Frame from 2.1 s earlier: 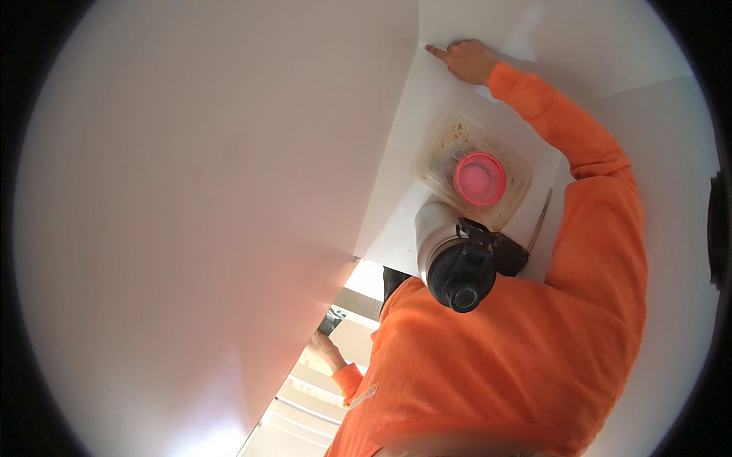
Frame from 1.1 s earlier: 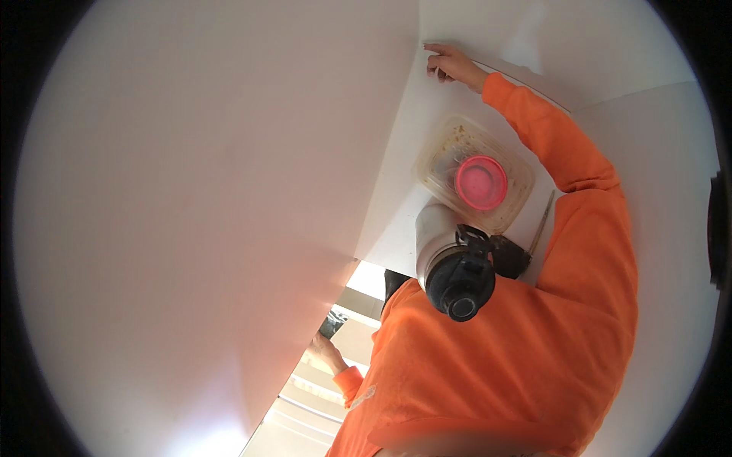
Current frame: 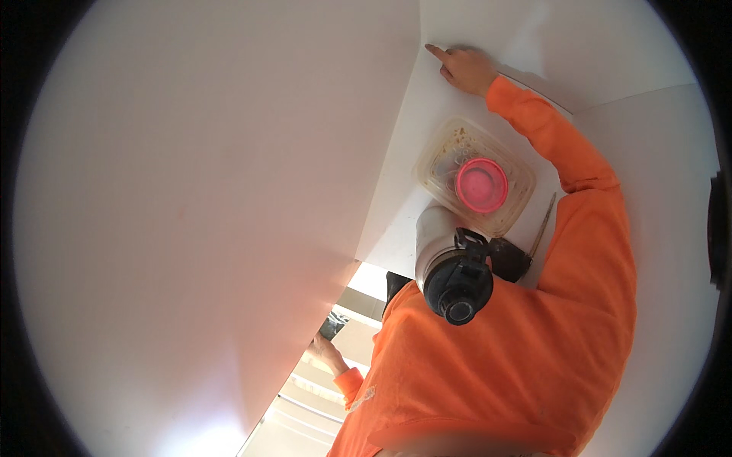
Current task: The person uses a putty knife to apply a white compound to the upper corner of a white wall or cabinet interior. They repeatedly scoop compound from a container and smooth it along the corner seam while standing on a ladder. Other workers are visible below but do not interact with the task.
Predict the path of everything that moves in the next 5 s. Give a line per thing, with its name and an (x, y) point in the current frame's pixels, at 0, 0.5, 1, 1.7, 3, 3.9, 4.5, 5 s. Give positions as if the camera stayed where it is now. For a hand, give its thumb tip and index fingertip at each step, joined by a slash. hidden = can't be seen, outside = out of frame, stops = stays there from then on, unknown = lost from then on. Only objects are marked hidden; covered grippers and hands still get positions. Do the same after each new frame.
right hand: (444, 68)/(432, 46) (450, 60)/(425, 43) (456, 60)/(433, 42) (467, 64)/(446, 47) (445, 60)/(429, 41) (481, 66)/(459, 51) (482, 79)/(469, 68) (478, 62)/(457, 52)

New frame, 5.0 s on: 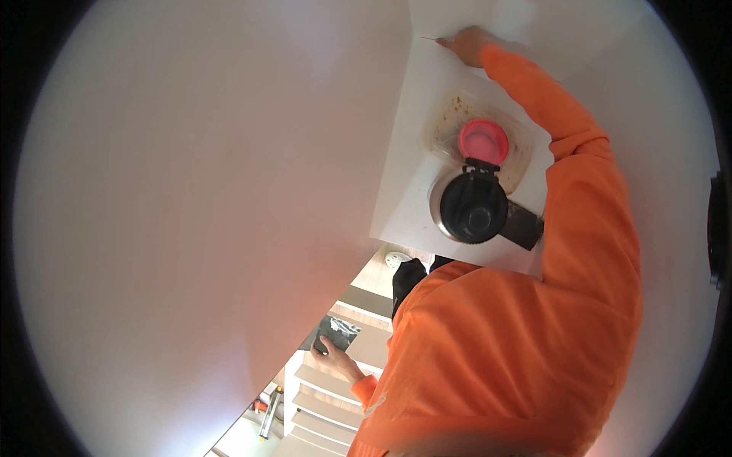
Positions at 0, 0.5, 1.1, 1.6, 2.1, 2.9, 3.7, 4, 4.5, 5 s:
steel water bottle with black lid: (469, 205) (469, 205) (477, 206) (492, 382) (634, 299) (634, 232) stops
clear plastic container with pink cup: (479, 141) (479, 141) (479, 141) (479, 141) (479, 141) (479, 141) (462, 90) (468, 151) (484, 349) (607, 409)
pair of metal putty knives with white compound: (333, 336) (325, 320) (323, 310) (332, 299) (371, 311) (369, 313) (340, 311) (339, 303) (351, 286) (395, 272)
left hand: (320, 337)/(316, 337) (319, 324)/(315, 321) (319, 312)/(313, 306) (332, 302)/(319, 294) (369, 314)/(359, 308) (365, 318)/(353, 314) (336, 314)/(331, 308) (335, 306)/(328, 299) (348, 288)/(341, 279) (393, 272)/(386, 263)
right hand: (461, 46)/(439, 38) (517, 17)/(519, 3) (441, 165)/(530, 139) (464, 377)/(533, 340) (609, 277)/(656, 280) (626, 241)/(653, 252) (500, 99)/(535, 93) (496, 159)/(535, 154) (493, 332)/(533, 318) (589, 382)/(606, 389)

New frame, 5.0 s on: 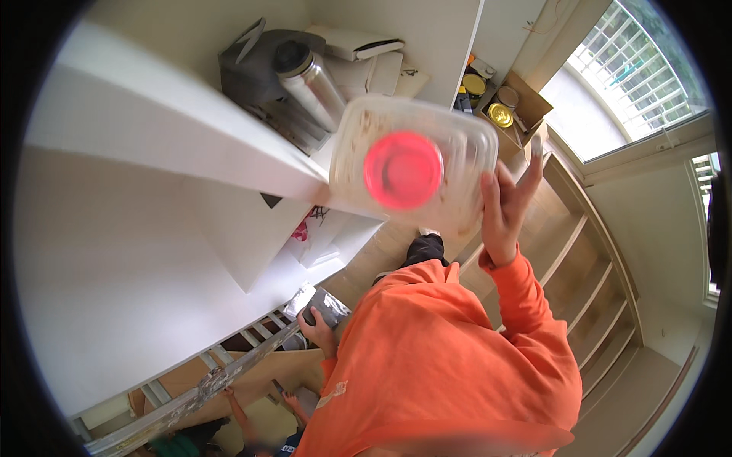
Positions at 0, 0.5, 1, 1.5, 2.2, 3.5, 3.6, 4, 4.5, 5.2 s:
clear plastic container with pink cup: (413, 162) outside (351, 22) hidden hidden hidden hidden hidden hidden hidden
pair of metal putty knives with white compound: (317, 307) (337, 300) (344, 302) (321, 305) (291, 308) (294, 309) (294, 310) (296, 310) (294, 310) (252, 289)
left hand: (311, 309)/(307, 308) (333, 302)/(326, 304) (342, 304)/(335, 306) (322, 308)/(317, 309) (287, 309)/(282, 307) (290, 307)/(284, 305) (292, 308)/(286, 306) (293, 310)/(288, 308) (292, 312)/(288, 309) (252, 295)/(247, 292)
right hand: (487, 174)/(536, 140) (404, 16)/(435, 6) (381, 31)/(402, 30) (414, 26)/(432, 29) (316, 290)/(300, 287) (323, 293)/(303, 288) (324, 294)/(304, 291) (333, 299)/(318, 297) (341, 251)/(332, 253) (226, 162)/(231, 138)

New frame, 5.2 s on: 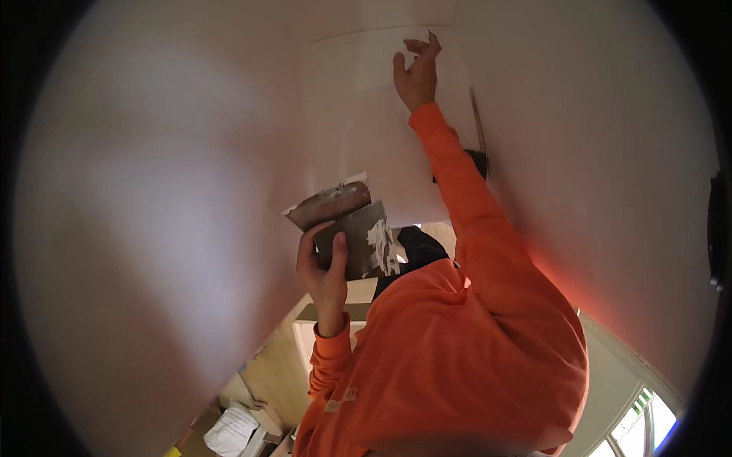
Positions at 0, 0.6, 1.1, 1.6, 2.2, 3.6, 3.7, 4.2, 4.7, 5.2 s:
pair of metal putty knives with white compound: (345, 226) (369, 208) (361, 220) (358, 248) (359, 256) (350, 279) (348, 276) (352, 265) stops
left hand: (343, 234)/(333, 223) (365, 219)/(354, 209) (357, 230)/(347, 220) (356, 259)/(344, 251) (356, 265)/(341, 261) (347, 287)/(336, 279) (346, 283)/(335, 275) (348, 274)/(337, 266) stops
right hand: (403, 56)/(429, 40) (434, 57)/(469, 41) (445, 102)/(485, 87) (396, 147)/(429, 126) (390, 145)/(421, 122) (356, 176)/(372, 150) (373, 153)/(382, 133) (450, 95)/(457, 89) (461, 86)/(473, 81) (461, 84)/(476, 79)

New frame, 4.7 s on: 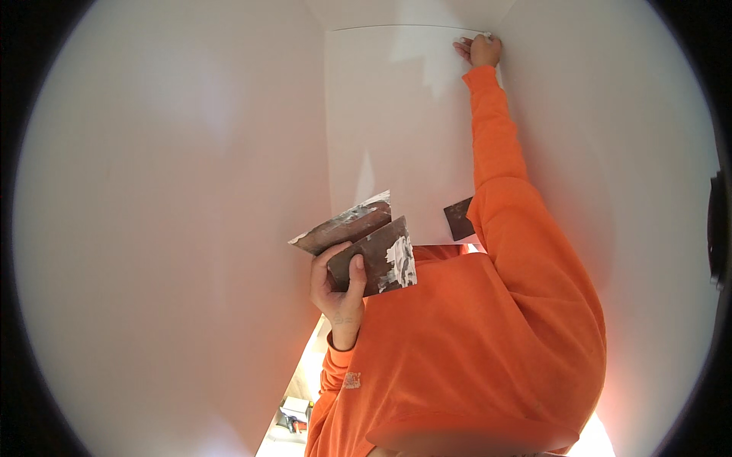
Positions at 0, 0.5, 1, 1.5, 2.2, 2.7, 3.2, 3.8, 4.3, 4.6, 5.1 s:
right hand: (476, 36)/(488, 32) (476, 33)/(491, 30) (477, 37)/(491, 36) (462, 39)/(489, 40) (424, 31)/(454, 29) (397, 33)/(434, 31) (377, 29)/(421, 32) (417, 26)/(435, 19) (474, 27)/(496, 29) (463, 27)/(490, 25) (404, 28)/(436, 26)

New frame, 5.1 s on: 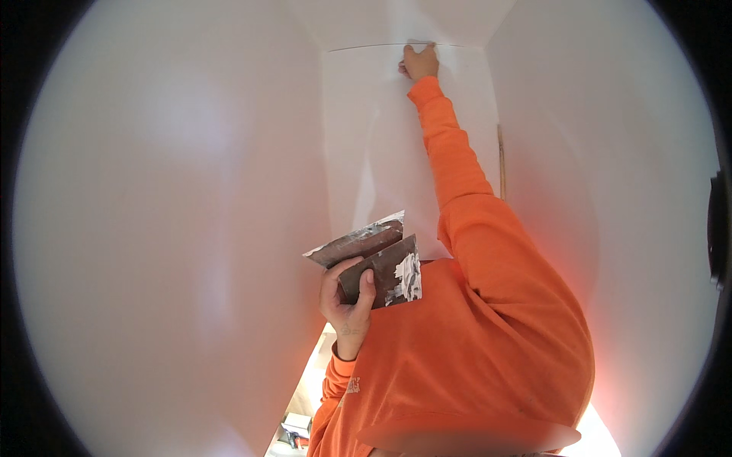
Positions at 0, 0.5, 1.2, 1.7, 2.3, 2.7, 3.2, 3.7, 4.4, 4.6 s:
pair of metal putty knives with white compound: (369, 260) (369, 255) (374, 261) (391, 248) (397, 251) (401, 263) (399, 267) (399, 270) (394, 264) (394, 266)
left hand: (370, 272)/(355, 258) (368, 265)/(355, 249) (366, 267)/(355, 252) (385, 245)/(382, 231) (392, 246)/(388, 233) (400, 257)/(396, 245) (397, 261)/(393, 249) (399, 265)/(395, 252) (394, 258)/(391, 247) (393, 260)/(389, 248)
right hand: (406, 48)/(436, 46) (401, 83)/(394, 77) (475, 256)/(459, 239) (448, 285)/(445, 247) (465, 296)/(464, 275) (446, 311)/(443, 286) (447, 313)/(436, 299) (438, 298)/(431, 276) (430, 314)/(416, 301) (446, 310)/(436, 289)

